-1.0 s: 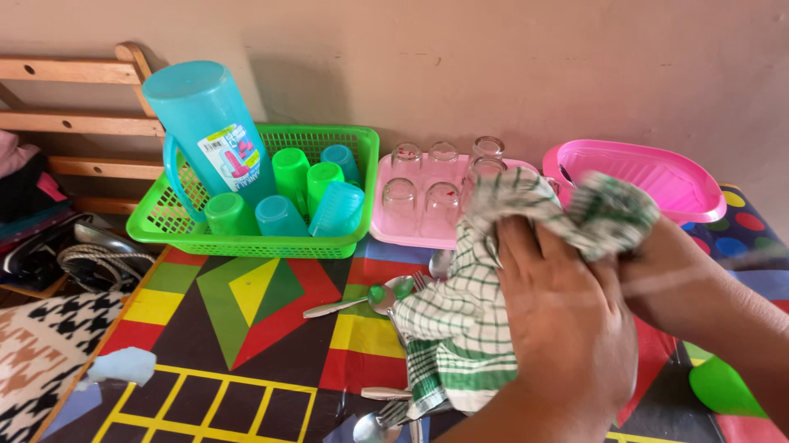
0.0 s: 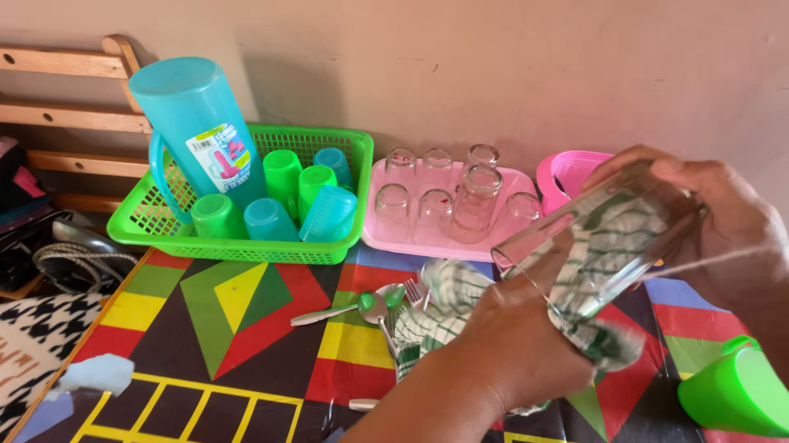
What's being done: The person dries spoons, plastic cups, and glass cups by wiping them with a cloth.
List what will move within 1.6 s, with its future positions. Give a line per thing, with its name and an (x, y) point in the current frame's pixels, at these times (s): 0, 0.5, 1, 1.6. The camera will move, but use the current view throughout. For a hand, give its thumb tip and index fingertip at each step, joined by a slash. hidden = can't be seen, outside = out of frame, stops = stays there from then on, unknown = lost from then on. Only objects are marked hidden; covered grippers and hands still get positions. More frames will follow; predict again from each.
green and white checked cloth: (542, 302) (575, 320) (507, 325) (520, 322)
tall clear glass cup: (602, 236) (595, 248) (569, 266) (550, 215)
left hand: (627, 315)/(631, 267) (593, 310)/(579, 279) (499, 214)/(504, 234) (504, 255)/(461, 231)
right hand: (677, 167)/(609, 178) (651, 223)/(601, 236) (614, 217)/(548, 224) (555, 190)/(550, 191)

